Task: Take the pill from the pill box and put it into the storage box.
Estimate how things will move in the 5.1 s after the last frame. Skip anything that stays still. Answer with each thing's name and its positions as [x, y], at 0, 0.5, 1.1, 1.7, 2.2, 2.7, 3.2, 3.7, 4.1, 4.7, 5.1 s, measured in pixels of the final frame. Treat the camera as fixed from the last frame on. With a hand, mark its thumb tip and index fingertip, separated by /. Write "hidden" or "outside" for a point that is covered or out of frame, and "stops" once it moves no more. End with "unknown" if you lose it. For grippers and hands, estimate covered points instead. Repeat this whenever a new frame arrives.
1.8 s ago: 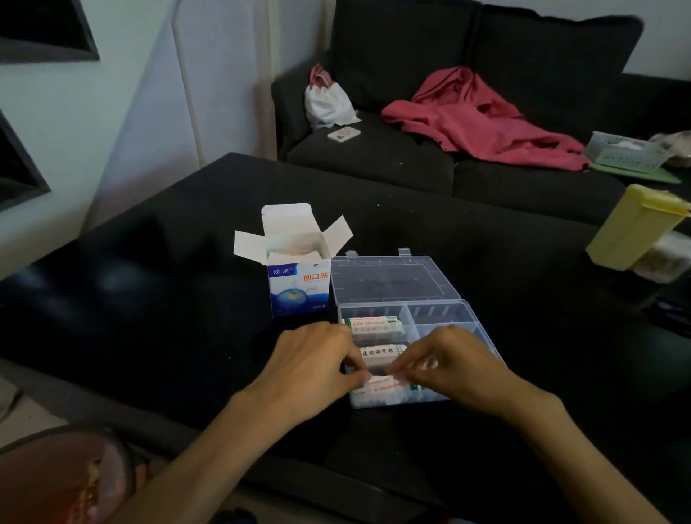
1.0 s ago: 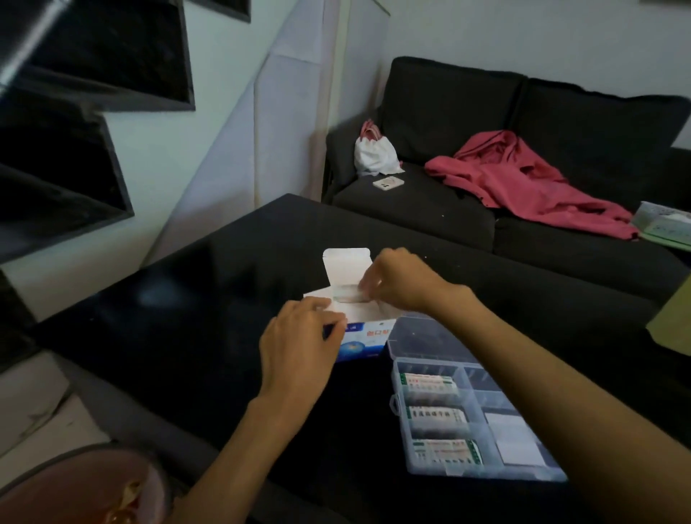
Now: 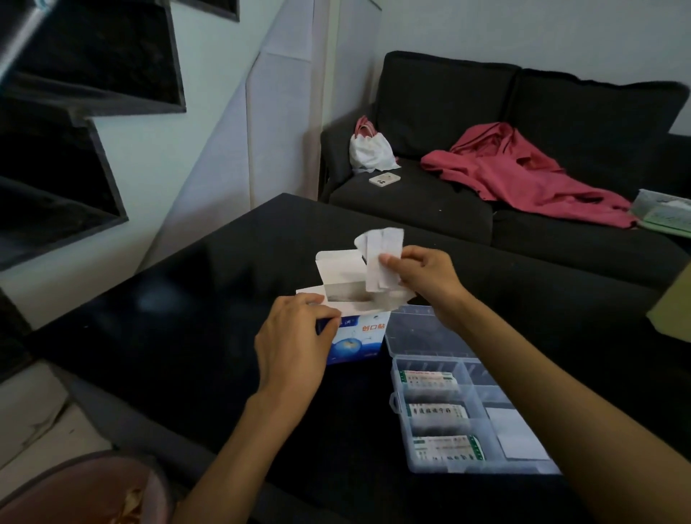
small bunch of wrapped bandages: [381, 257] [441, 360] [439, 366] [418, 367] [396, 335] [410, 349] [429, 361] [387, 343] [400, 343] [441, 341] [445, 413]
left hand: [338, 309]/[338, 299] [412, 320]/[433, 363] [429, 378]/[434, 362] [403, 362]/[408, 353] [381, 335]/[384, 328] [398, 345]/[401, 344] [420, 360]/[416, 359] [381, 341]/[377, 338] [389, 335]/[393, 334] [403, 338]/[407, 334] [433, 383]/[438, 373]
right hand: [383, 255]/[381, 257] [456, 371]/[452, 357] [473, 376]/[453, 352] [474, 351]/[455, 348] [435, 392]/[413, 388] [443, 375]/[444, 371] [490, 329]/[480, 326] [462, 383]/[465, 372] [433, 392]/[435, 389] [494, 344]/[489, 335] [438, 396]/[438, 382]

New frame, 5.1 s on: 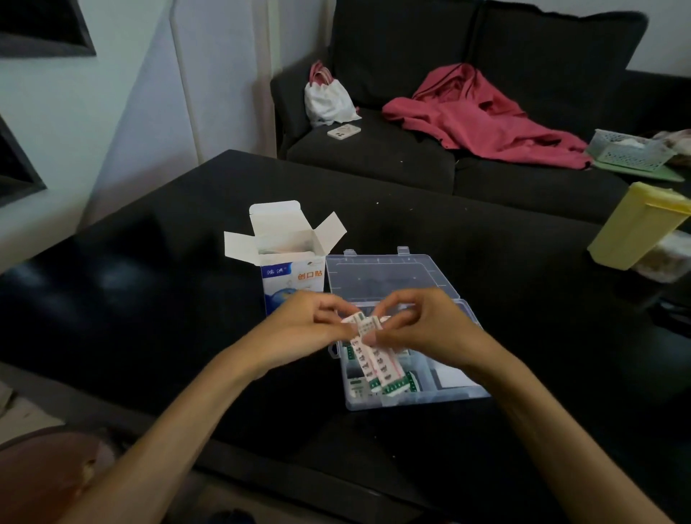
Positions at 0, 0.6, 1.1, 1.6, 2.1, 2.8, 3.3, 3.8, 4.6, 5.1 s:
small bunch of wrapped bandages: [375, 352] [381, 322] [372, 351] [375, 352] [375, 352] [375, 352] hidden hidden hidden hidden
thin stack of wrapped bandages: hidden hidden hidden hidden hidden [365, 310] [380, 345] [376, 352] [366, 353] [366, 353]
left hand: [363, 325]/[369, 315] [363, 325]/[369, 316] [371, 336]/[362, 332] [257, 251]/[252, 239] [256, 259]/[256, 248] [352, 322]/[357, 302] [365, 341]/[369, 334] [359, 339]/[372, 325] [262, 262]/[254, 239] [263, 260]/[255, 236]
right hand: [366, 336]/[367, 323] [393, 319]/[384, 295] [380, 344]/[385, 336] [302, 226]/[289, 220] [288, 259]/[291, 250] [403, 309]/[383, 268] [390, 338]/[384, 326] [381, 339]/[384, 329] [283, 264]/[285, 248] [298, 252]/[289, 240]

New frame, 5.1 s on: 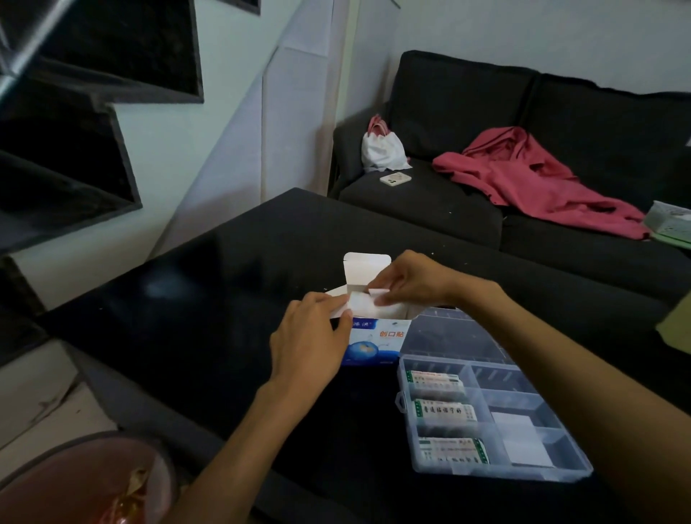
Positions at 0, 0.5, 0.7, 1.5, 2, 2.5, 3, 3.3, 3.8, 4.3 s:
blue and white cardboard box: [370, 321] [372, 321] [374, 321] [405, 321] stops
thick bunch of wrapped bandages: [367, 303] [375, 296] [387, 279] [431, 384] [445, 362] [398, 336] [430, 352] [440, 363] [441, 373] [426, 368]
left hand: [348, 303]/[340, 279] [348, 304]/[339, 278] [349, 300]/[336, 271] [439, 367]/[444, 370] [443, 363]/[453, 328] [395, 336]/[407, 302] [431, 357]/[421, 315] [442, 362]/[447, 343] [447, 375]/[458, 352] [437, 367]/[435, 350]
right hand: [376, 298]/[366, 286] [376, 290]/[365, 277] [388, 270]/[379, 254] [441, 395]/[432, 369] [455, 379]/[454, 369] [445, 405]/[444, 401] [444, 355]/[433, 368] [451, 357]/[444, 355] [447, 362]/[430, 359] [448, 367]/[448, 346]

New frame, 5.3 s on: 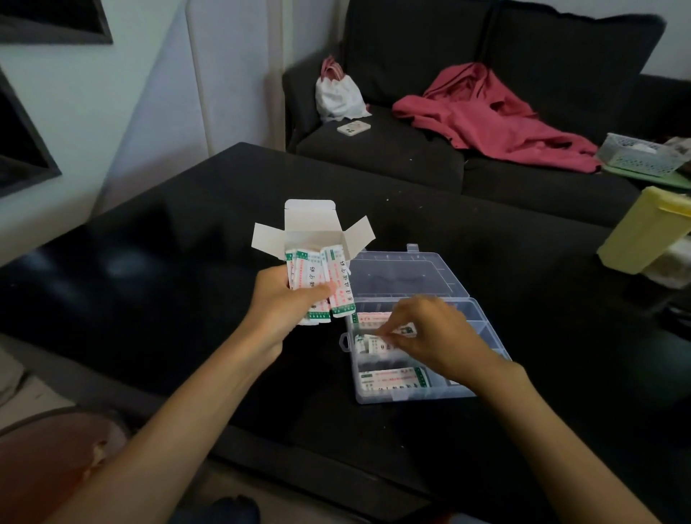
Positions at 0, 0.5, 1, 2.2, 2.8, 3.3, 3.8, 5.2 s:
thick bunch of wrapped bandages: [320, 283] [344, 298] [365, 285] [379, 309] [384, 308] [355, 282] [340, 276] [390, 344]
left hand: [332, 285]/[332, 265] [362, 299]/[362, 286] [357, 276]/[372, 262] [375, 276]/[376, 265] [387, 307]/[389, 290] [354, 282]/[353, 264] [340, 269]/[337, 253] [378, 332]/[385, 321]
right hand: [379, 334]/[369, 323] [393, 279]/[389, 285] [386, 293]/[378, 301] [390, 319]/[374, 301] [403, 298]/[403, 296] [433, 285]/[429, 273] [385, 334]/[388, 321] [401, 329]/[408, 322]

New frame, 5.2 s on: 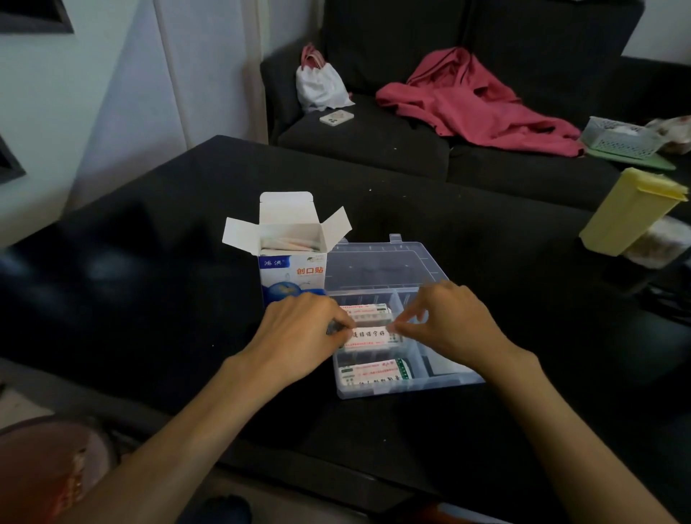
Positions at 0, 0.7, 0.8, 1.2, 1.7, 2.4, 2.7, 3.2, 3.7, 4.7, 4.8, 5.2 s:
thick bunch of wrapped bandages: [370, 337] [374, 335] [373, 336] [364, 334] [365, 338] [368, 335] [368, 330] [367, 318] [367, 321] [368, 326] [369, 325] [366, 333]
left hand: [358, 326]/[365, 314] [359, 327]/[363, 321] [359, 326]/[362, 321] [363, 324]/[366, 319] [365, 333]/[369, 322] [363, 327]/[367, 322] [366, 326]/[370, 317] [370, 319]/[375, 311] [370, 320]/[367, 311] [366, 326]/[371, 313] [363, 322]/[372, 309] [334, 303]/[338, 296]
right hand: [381, 322]/[389, 314] [397, 300]/[398, 294] [397, 308]/[404, 300] [389, 333]/[396, 323] [384, 332]/[386, 327] [394, 326]/[387, 336] [403, 335]/[404, 342] [393, 336]/[382, 349] [402, 327]/[401, 337] [387, 335]/[375, 325] [386, 333]/[376, 321] [398, 307]/[395, 313]

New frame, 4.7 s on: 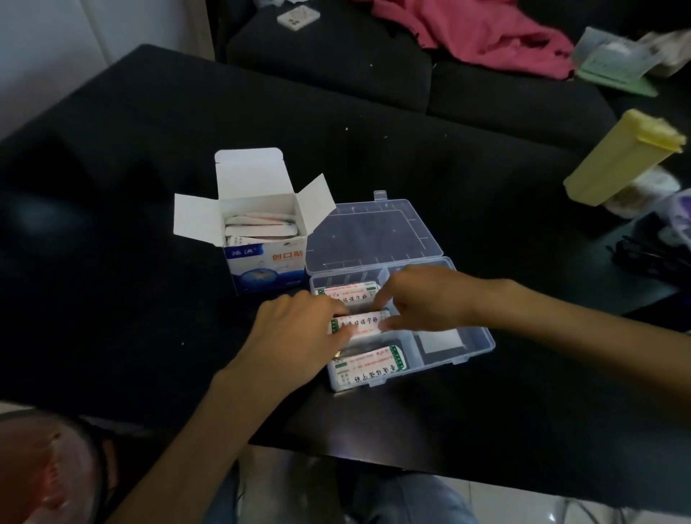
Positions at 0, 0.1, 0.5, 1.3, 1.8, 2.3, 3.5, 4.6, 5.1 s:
blue and white cardboard box: [262, 232] [262, 232] [262, 232] [265, 240] [265, 232] [259, 236] [257, 254] stops
thick bunch of wrapped bandages: [361, 324] [362, 325] [360, 338] [360, 338] [360, 338] [360, 338] [360, 338] hidden hidden
bunch of white-backed bandages: hidden hidden hidden hidden hidden hidden [414, 249] [364, 300] [360, 306]
left hand: [356, 317]/[360, 297] [353, 315]/[361, 295] [321, 299]/[324, 289] [226, 260]/[225, 233] [228, 253]/[218, 215] [218, 242]/[195, 208] [345, 374]/[332, 341] [364, 315]/[368, 294] [367, 313]/[364, 309]
right hand: [378, 323]/[363, 307] [377, 322]/[365, 304] [389, 294]/[385, 297] [299, 201]/[279, 181] [260, 268]/[269, 231] [263, 245]/[263, 232] [412, 258]/[404, 255] [375, 302]/[379, 294] [384, 297]/[383, 296]

